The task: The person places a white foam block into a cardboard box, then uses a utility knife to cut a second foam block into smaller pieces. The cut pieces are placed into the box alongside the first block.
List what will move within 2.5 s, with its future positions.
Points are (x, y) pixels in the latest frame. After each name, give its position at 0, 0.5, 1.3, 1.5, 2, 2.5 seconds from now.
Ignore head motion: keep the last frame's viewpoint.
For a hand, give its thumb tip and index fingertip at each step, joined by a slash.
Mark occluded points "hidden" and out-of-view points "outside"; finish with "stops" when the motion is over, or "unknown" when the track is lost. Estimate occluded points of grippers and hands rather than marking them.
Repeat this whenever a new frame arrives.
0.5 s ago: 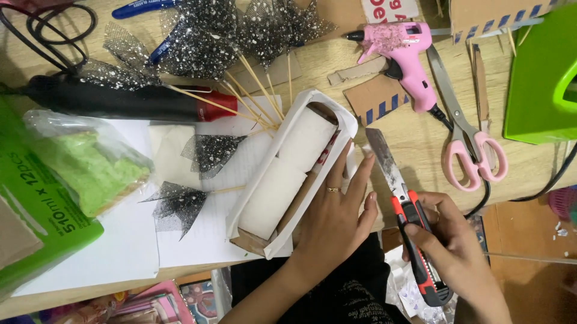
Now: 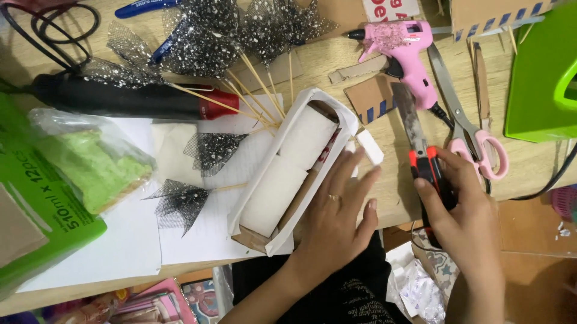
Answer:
red and black utility knife: (426, 171) (416, 143) (392, 148) stops
small white foam piece: (370, 147) (370, 147) (360, 124) (331, 113) (320, 112) hidden
white-wrapped cardboard box: (293, 172) (291, 166) (293, 164) (294, 162) (295, 161) (299, 160)
left hand: (372, 206)/(377, 174) (319, 193)/(323, 167) (351, 179)/(321, 120) (351, 179)/(329, 123) (348, 180)/(323, 128) (344, 177)/(328, 127)
right hand: (421, 184)/(436, 154) (388, 159)/(390, 140) (369, 138)/(375, 131) (349, 124)/(339, 113) (328, 114)/(330, 124) (341, 129)/(329, 115)

